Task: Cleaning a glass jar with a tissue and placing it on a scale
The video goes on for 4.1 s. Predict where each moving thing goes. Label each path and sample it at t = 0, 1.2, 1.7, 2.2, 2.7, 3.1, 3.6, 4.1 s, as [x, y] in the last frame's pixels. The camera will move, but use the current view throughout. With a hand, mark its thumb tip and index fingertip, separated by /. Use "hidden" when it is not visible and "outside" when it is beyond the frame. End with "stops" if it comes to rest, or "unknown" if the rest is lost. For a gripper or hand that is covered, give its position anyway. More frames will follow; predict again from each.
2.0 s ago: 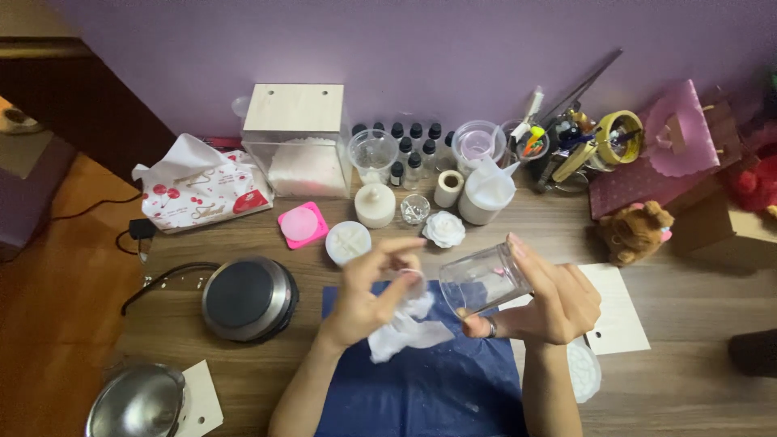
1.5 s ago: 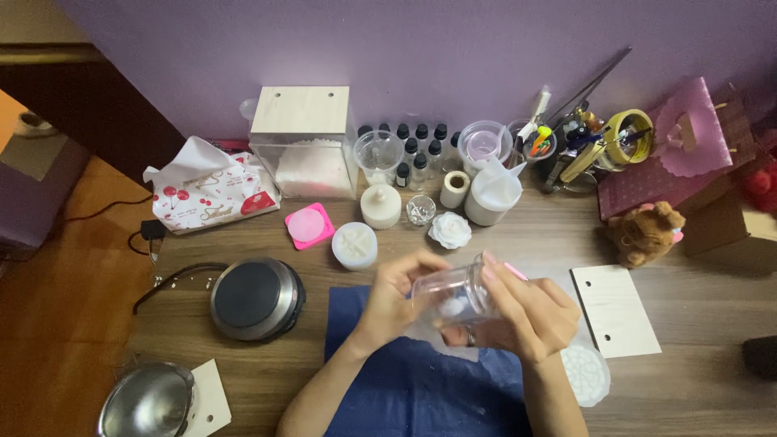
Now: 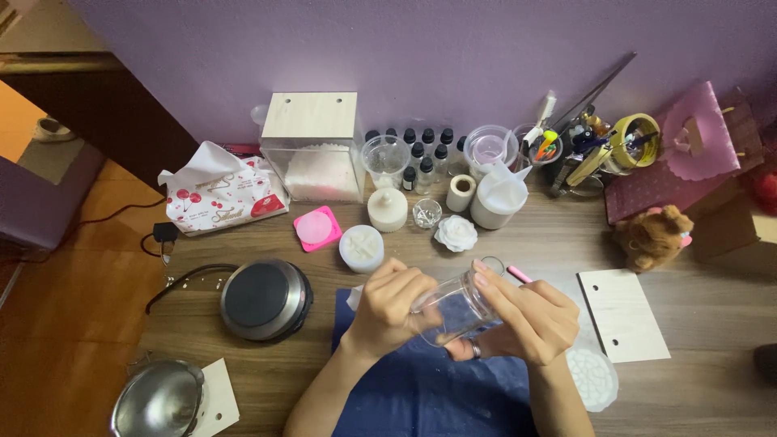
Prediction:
clear glass jar: [453, 310] [446, 314] [450, 318] [465, 310] [486, 314] [482, 309] [450, 315] [457, 311]
crumpled white tissue: [407, 311] [395, 343] [390, 324] [398, 309] [397, 336] [406, 354] [411, 338] [408, 337]
left hand: [445, 313]/[430, 296] [440, 312]/[432, 310] [433, 312]/[429, 307] [436, 304]/[431, 299] [420, 309]/[417, 314] [403, 304]/[409, 316] [431, 304]/[436, 295] [426, 309]/[418, 303]
right hand: [451, 353]/[481, 277] [456, 341]/[466, 304] [464, 350]/[459, 294] [478, 331]/[465, 267] [511, 350]/[493, 281] [499, 341]/[498, 284] [462, 345]/[458, 305] [468, 344]/[468, 298]

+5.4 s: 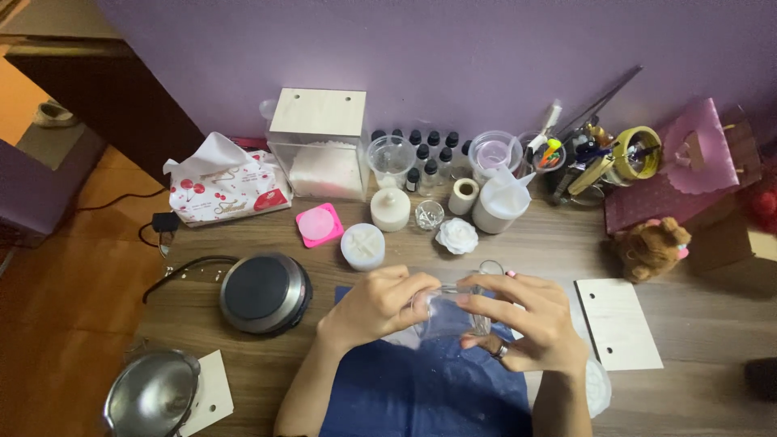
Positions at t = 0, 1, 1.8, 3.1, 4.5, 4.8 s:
clear glass jar: [450, 311] [453, 307] [518, 230] [452, 265] [356, 313] [358, 310]
crumpled white tissue: [410, 328] [402, 344] [389, 267] [383, 345] stops
left hand: [433, 305]/[435, 288] [438, 303]/[434, 288] [357, 239]/[372, 254] [323, 320]/[324, 295] [297, 316]/[286, 285] [351, 351]/[326, 321]
right hand: [460, 344]/[459, 300] [462, 341]/[460, 294] [541, 250]/[537, 213] [453, 292]/[448, 255] [343, 314]/[342, 303] [354, 303]/[347, 298]

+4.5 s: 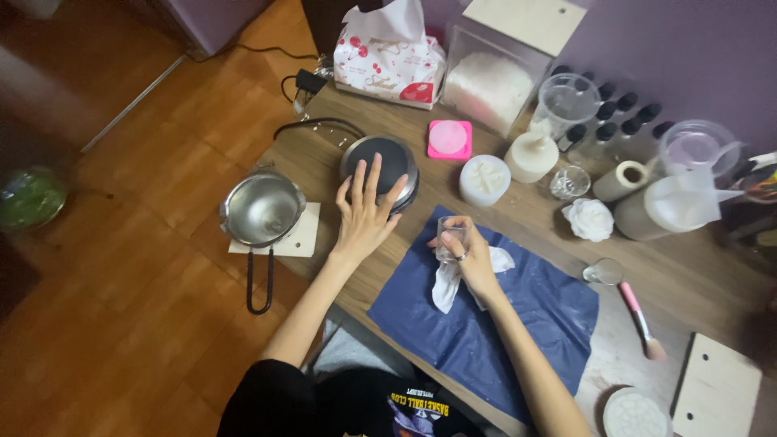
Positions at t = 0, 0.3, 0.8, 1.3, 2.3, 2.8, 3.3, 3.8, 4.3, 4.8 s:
clear glass jar: [452, 239] [455, 238] [452, 251] [555, 245] [367, 189] [364, 183] [370, 173] [370, 175] stops
left hand: [396, 215]/[408, 179] [434, 268]/[425, 230] [449, 253]/[480, 238] [544, 228]/[563, 214] [345, 189]/[344, 162] [368, 198]/[369, 166] [372, 205]/[382, 169] [377, 212]/[384, 166] [369, 210]/[382, 172] [374, 199]/[374, 180]
right hand: [441, 233]/[442, 225] [457, 229]/[449, 222] [469, 266]/[467, 226] [556, 267]/[578, 241] [402, 207]/[412, 204] [397, 196]/[402, 195] [399, 232]/[385, 182] [386, 244]/[379, 195] [391, 243]/[382, 196] [389, 251]/[374, 204]

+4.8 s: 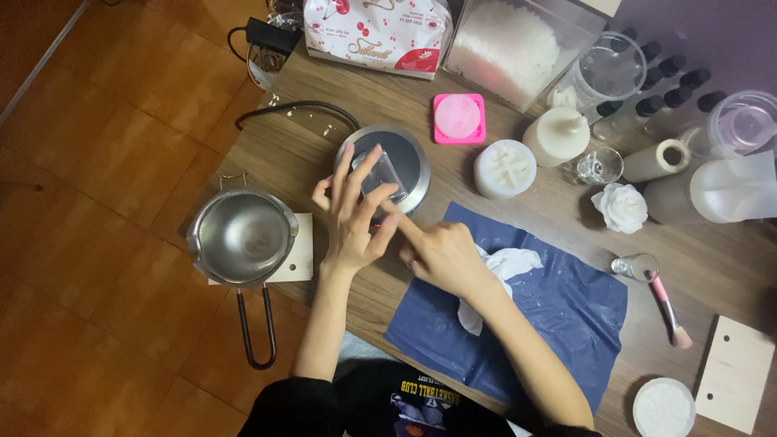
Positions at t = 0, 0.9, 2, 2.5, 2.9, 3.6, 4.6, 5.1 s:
clear glass jar: [378, 177] [314, 206] [406, 208] [408, 186] [433, 172] [408, 211] [410, 187] [410, 185]
left hand: [399, 213]/[395, 187] [271, 233]/[283, 200] [399, 236]/[370, 173] [373, 161]/[396, 149] [342, 150]/[353, 124] [320, 176]/[403, 179] [439, 189]/[442, 162] [425, 182]/[439, 157]
right hand: [413, 261]/[389, 207] [426, 234]/[404, 190] [417, 203]/[415, 204] [414, 188]/[430, 201] [427, 167]/[434, 200] [412, 203]/[417, 227] [421, 188]/[426, 192] [420, 195]/[433, 198]

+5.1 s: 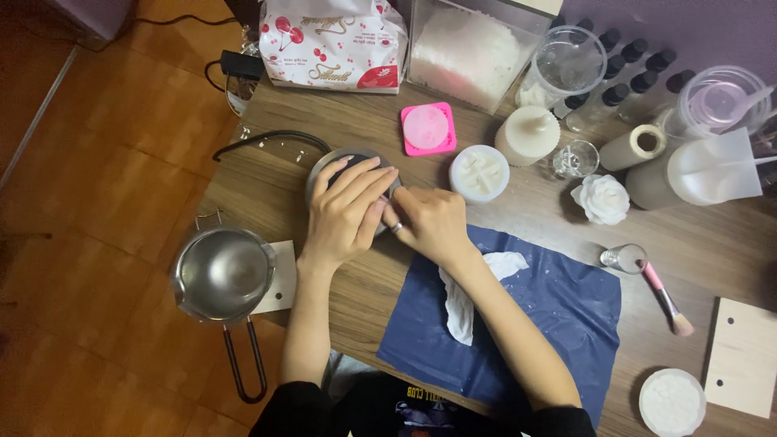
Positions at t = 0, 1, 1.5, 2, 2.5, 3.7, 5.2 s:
clear glass jar: [374, 204] [371, 205] [371, 207] [368, 200] [364, 199] [671, 210] [364, 210]
fresh white tissue sheet: hidden hidden hidden hidden hidden outside [345, 210]
left hand: [383, 201]/[396, 174] [370, 207]/[393, 179] [356, 203]/[384, 175] [347, 194]/[379, 173] [334, 194]/[366, 175] outside [354, 213]/[368, 182]
right hand: [388, 211]/[402, 212] [378, 213]/[404, 212] [378, 209]/[403, 206] [379, 206]/[400, 208] [383, 199]/[402, 208] [653, 216]/[632, 250] [384, 194]/[384, 190]

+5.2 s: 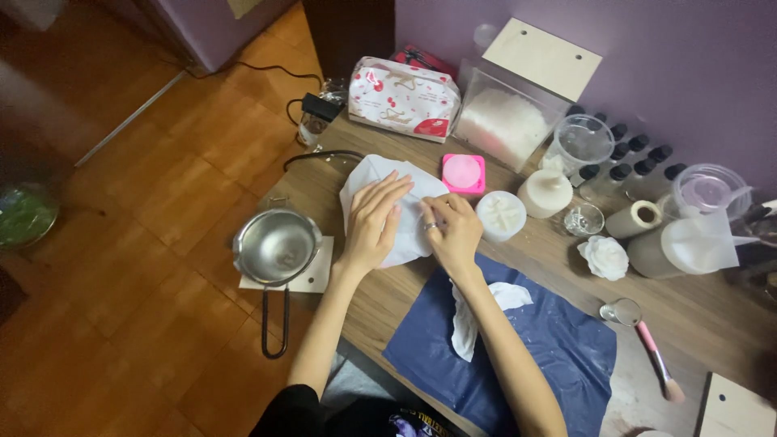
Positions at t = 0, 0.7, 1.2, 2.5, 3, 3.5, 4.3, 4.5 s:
left hand: [400, 207]/[416, 187] [405, 207]/[425, 195] [404, 214]/[420, 193] [423, 189]/[425, 190] [417, 191]/[421, 175] [424, 180]/[429, 158] [449, 203]/[450, 178] [446, 205]/[447, 181]
right hand: [422, 205]/[423, 204] [432, 258]/[416, 205] [427, 269]/[404, 217] [423, 259]/[410, 218] [415, 261]/[408, 232] [419, 242]/[422, 229] [422, 227]/[435, 243] [423, 228]/[434, 242]

